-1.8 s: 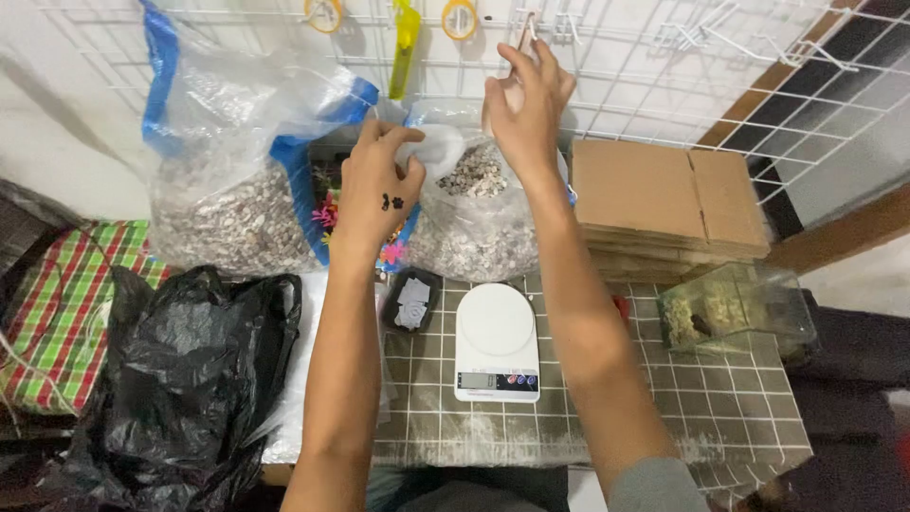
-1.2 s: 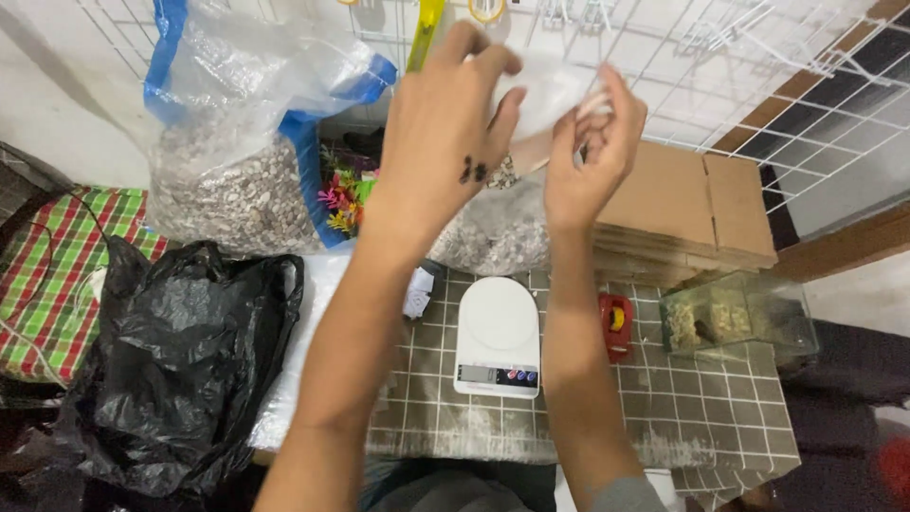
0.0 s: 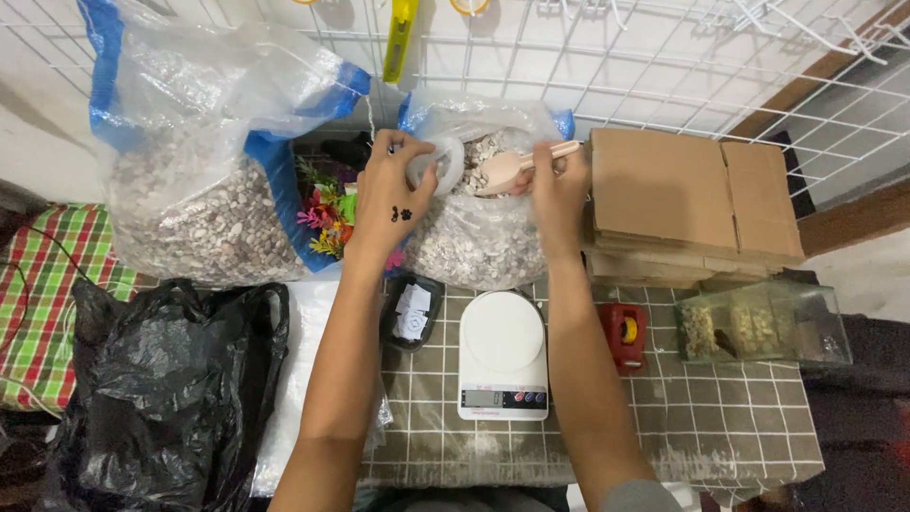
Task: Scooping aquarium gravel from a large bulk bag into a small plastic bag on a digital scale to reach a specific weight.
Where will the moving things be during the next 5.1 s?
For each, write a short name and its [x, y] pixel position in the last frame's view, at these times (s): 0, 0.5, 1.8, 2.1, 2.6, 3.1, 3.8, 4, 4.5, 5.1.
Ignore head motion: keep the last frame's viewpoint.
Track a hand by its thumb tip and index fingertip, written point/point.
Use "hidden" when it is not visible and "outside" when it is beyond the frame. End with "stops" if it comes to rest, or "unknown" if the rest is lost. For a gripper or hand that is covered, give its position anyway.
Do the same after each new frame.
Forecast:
pale pink plastic scoop: [520, 165] [552, 147] [522, 156] [551, 147] [494, 168] [535, 147] [522, 172] [522, 163] [528, 160] [543, 150]
small clear plastic bag: [437, 165] [450, 170] [455, 174] [454, 171] [453, 174] [447, 167] [444, 166] [445, 167] [456, 171] [471, 175]
left hand: [428, 164]/[431, 152] [439, 166]/[444, 156] [436, 172]/[450, 158] [440, 171]/[449, 159] [445, 176]/[453, 154] [426, 166]/[437, 149] [419, 162]/[432, 146] [420, 164]/[434, 146] [447, 174]/[448, 148] [460, 176]/[464, 148]
right hand: [540, 146]/[538, 152] [585, 131]/[580, 139] [550, 143]/[544, 149] [588, 132]/[578, 141] [500, 166]/[498, 165] [547, 136]/[541, 140] [526, 156]/[526, 164] [538, 143]/[533, 155] [559, 144]/[559, 141] [582, 129]/[586, 126]

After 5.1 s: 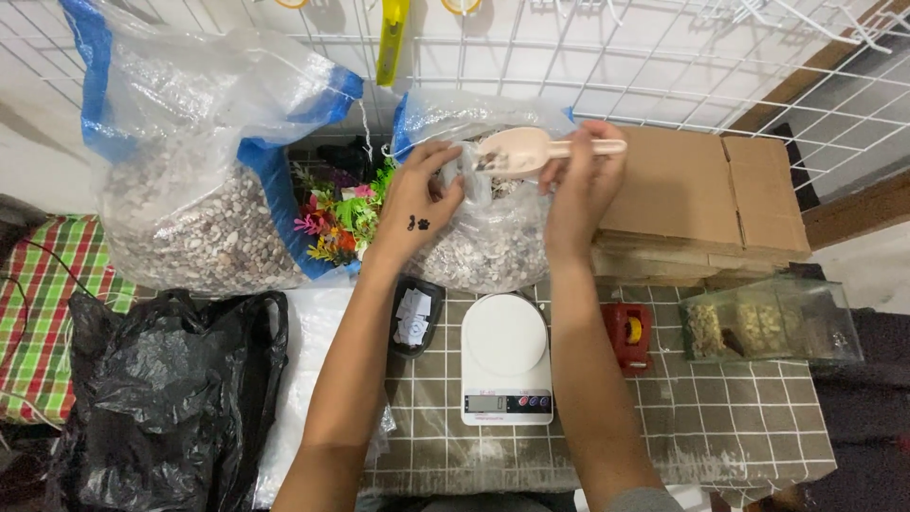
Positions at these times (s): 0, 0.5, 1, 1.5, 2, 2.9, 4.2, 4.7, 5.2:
pale pink plastic scoop: [540, 149] [516, 158] [516, 153] [519, 165] [537, 157] [481, 161] [502, 145] [521, 168] [495, 139]
small clear plastic bag: [468, 176] [457, 170] [439, 167] [451, 171] [451, 172] [453, 171] [420, 142] [422, 159] [425, 167]
left hand: [457, 177]/[460, 149] [441, 175]/[450, 148] [414, 166]/[428, 138] [435, 170]/[443, 145] [442, 171]/[443, 142] [438, 174]/[447, 138] [425, 153]/[420, 138] [444, 169]/[420, 159] [410, 174]/[421, 170]
right hand: [580, 127]/[584, 124] [534, 152]/[540, 137] [503, 150]/[502, 156] [528, 146]/[526, 153] [570, 137]/[571, 142] [481, 161]/[484, 156] [530, 137]/[537, 129] [547, 144]/[553, 138] [513, 142]/[515, 138]

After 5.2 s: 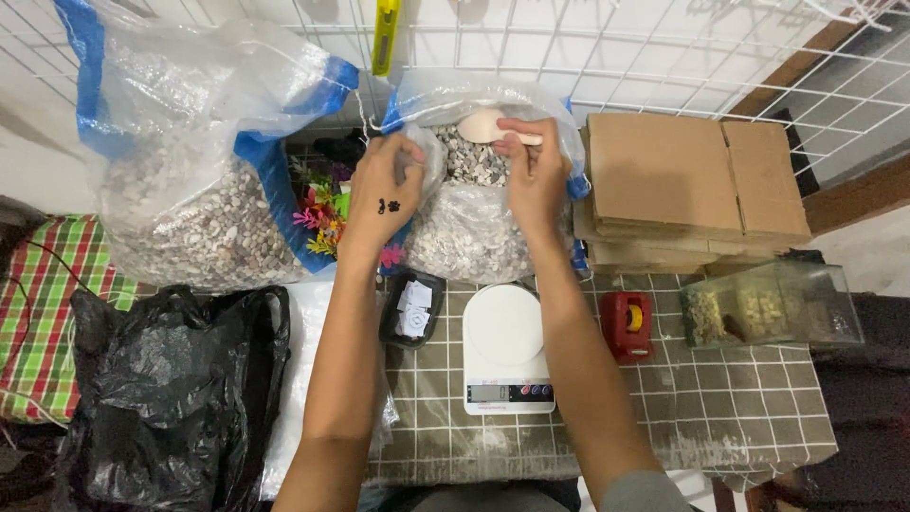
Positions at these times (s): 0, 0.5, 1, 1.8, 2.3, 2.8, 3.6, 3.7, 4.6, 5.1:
pale pink plastic scoop: [493, 129] [518, 154] [513, 155] [550, 137] [491, 160] [536, 150] [550, 127] [549, 130] [533, 146] [550, 139]
small clear plastic bag: [424, 159] [432, 160] [440, 159] [458, 157] [455, 162] [446, 162] [433, 151] [430, 146] [453, 155] [457, 154]
left hand: [409, 166]/[420, 162] [411, 164]/[429, 158] [429, 165]/[433, 158] [452, 155]/[447, 126] [443, 153]/[443, 132] [425, 164]/[436, 167] [434, 140]/[435, 150] [437, 141]/[436, 150] [447, 164]/[452, 138] [445, 158]/[435, 125]
right hand: [511, 132]/[513, 128] [542, 128]/[548, 133] [544, 134]/[565, 117] [601, 117]/[619, 112] [501, 152]/[504, 154] [558, 124]/[560, 128] [553, 122]/[559, 130] [544, 121]/[556, 130] [573, 131]/[583, 129] [606, 123]/[612, 120]

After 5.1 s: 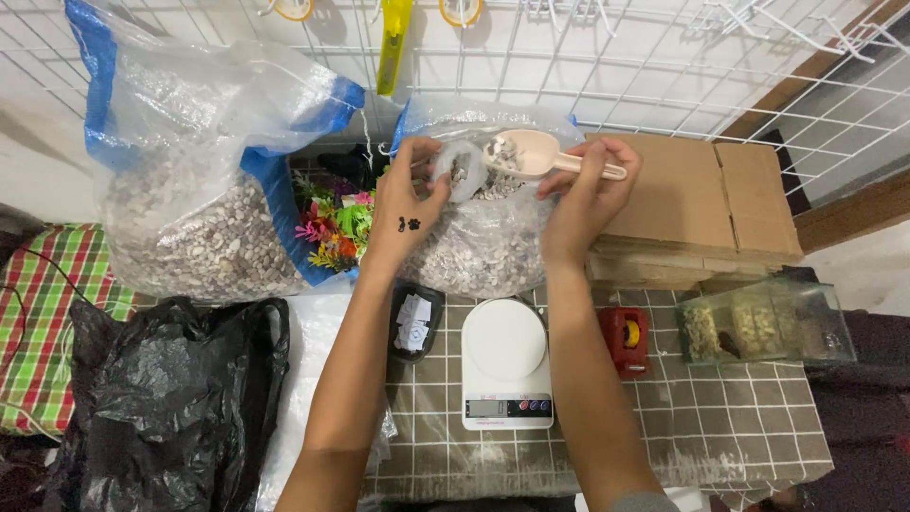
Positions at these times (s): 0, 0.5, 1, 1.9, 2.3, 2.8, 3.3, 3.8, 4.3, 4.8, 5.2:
pale pink plastic scoop: [550, 159] [493, 173] [529, 169] [537, 157] [511, 174] [482, 176] [525, 163] [495, 171] [489, 165] [509, 150] [530, 168]
small clear plastic bag: [459, 172] [453, 177] [442, 167] [433, 175] [433, 178] [443, 181] [454, 169] [462, 184] [459, 179] [461, 167] [434, 162]
left hand: [447, 176]/[439, 144] [439, 177]/[446, 176] [408, 166]/[429, 157] [399, 163]/[418, 168] [415, 167]/[422, 162] [427, 177]/[440, 166] [444, 173]/[442, 149] [453, 173]/[455, 147] [453, 173]/[451, 147] [446, 173]/[448, 145] [403, 160]/[414, 131]
right hand: [605, 146]/[610, 143] [504, 169]/[511, 159] [556, 145]/[559, 139] [551, 139]/[554, 147] [538, 145]/[536, 160] [479, 189]/[495, 194] [534, 165]/[542, 182] [500, 186]/[510, 179] [483, 169]/[501, 166] [505, 155]/[511, 147] [543, 147]/[549, 168]

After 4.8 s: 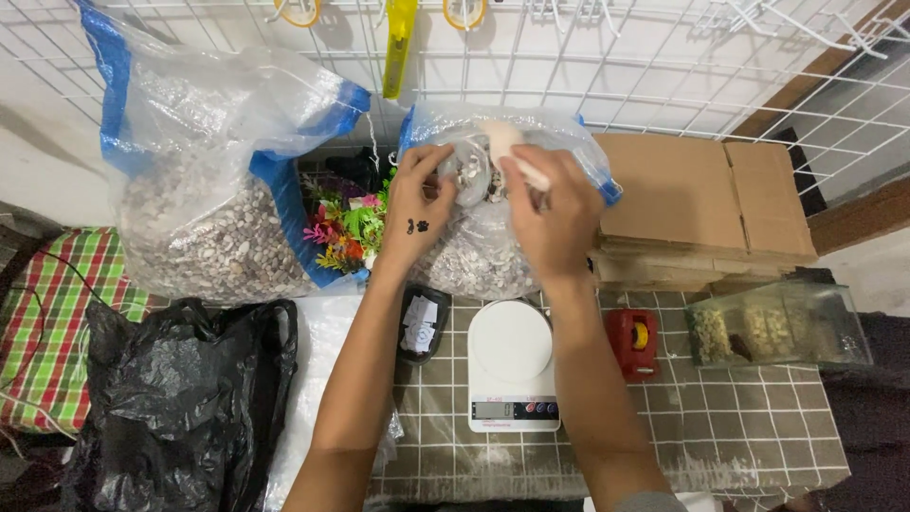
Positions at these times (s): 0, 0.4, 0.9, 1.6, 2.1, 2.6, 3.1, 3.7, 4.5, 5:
pale pink plastic scoop: [512, 154] [534, 171] [527, 170] [535, 161] [548, 153] [488, 166] [508, 167] [518, 167] [509, 178] [505, 179]
small clear plastic bag: [465, 171] [439, 166] [437, 177] [445, 177] [449, 169] [454, 178] [450, 166] [432, 167] [434, 170] [449, 173]
left hand: [450, 177]/[452, 150] [408, 164]/[418, 135] [405, 173]/[417, 167] [424, 195]/[448, 156] [431, 164]/[437, 139] [447, 185]/[443, 133] [433, 181]/[437, 136] [401, 175]/[410, 134] [405, 173]/[413, 136] [426, 173]/[434, 141]
right hand: [508, 159]/[514, 150] [547, 151]/[553, 171] [538, 155]/[531, 180] [568, 144]/[555, 163] [588, 136]/[574, 154] [501, 164]/[502, 164] [524, 164]/[521, 175] [529, 151]/[528, 165] [511, 174]/[516, 188] [512, 172]/[522, 182]

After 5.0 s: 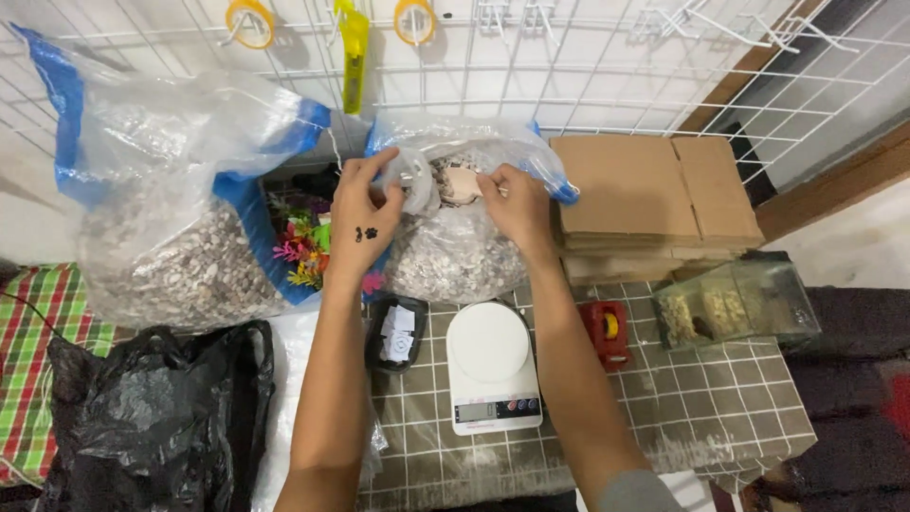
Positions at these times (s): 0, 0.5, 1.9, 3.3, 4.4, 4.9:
pale pink plastic scoop: [469, 185] [494, 169] [444, 164] [449, 186] [460, 181] [463, 183]
left hand: [389, 183]/[395, 152] [386, 180]/[394, 153] [401, 190]/[407, 151] [406, 191]/[415, 150] [398, 186]/[403, 145] [400, 190]/[415, 150]
right hand: [475, 177]/[486, 186] [507, 160]/[520, 176] [467, 170]/[457, 155] [424, 185]/[444, 187] [442, 184]/[435, 162] [442, 177]/[429, 170]

